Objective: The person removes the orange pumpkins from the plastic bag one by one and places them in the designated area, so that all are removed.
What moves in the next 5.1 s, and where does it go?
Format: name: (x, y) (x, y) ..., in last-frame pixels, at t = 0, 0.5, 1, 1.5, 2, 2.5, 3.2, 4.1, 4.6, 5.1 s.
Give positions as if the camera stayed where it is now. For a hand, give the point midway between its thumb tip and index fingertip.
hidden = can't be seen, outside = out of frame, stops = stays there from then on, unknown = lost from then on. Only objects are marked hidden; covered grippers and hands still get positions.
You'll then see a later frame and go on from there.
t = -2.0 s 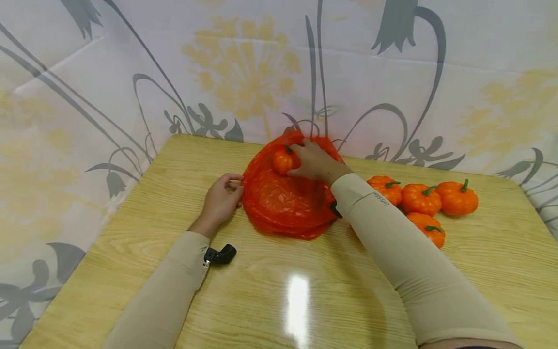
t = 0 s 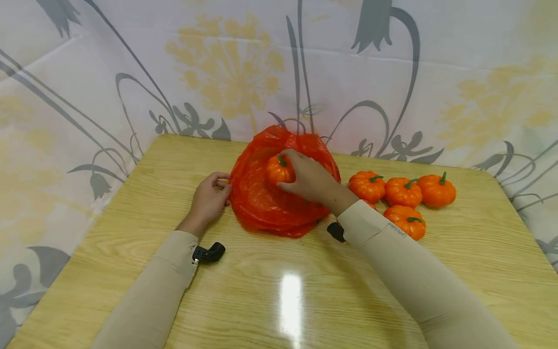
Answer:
small orange pumpkin: (281, 171) (288, 183) (302, 204) (320, 218) (353, 227) (393, 214) (421, 204) (442, 201) (446, 207) (440, 215)
right hand: (280, 171) (288, 184) (302, 204) (320, 219) (352, 229) (392, 213) (419, 196) (439, 190) (446, 196) (441, 207)

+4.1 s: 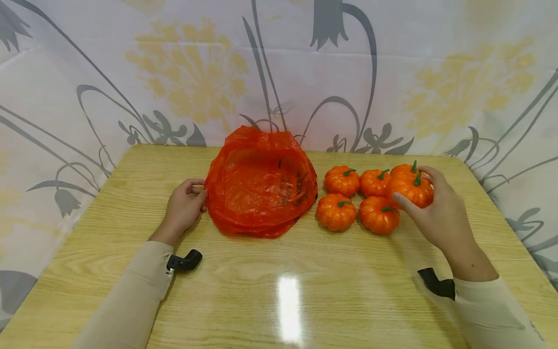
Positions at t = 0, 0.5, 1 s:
small orange pumpkin: (411, 190) (417, 195) (413, 203)
right hand: (408, 179) (415, 184) (413, 195)

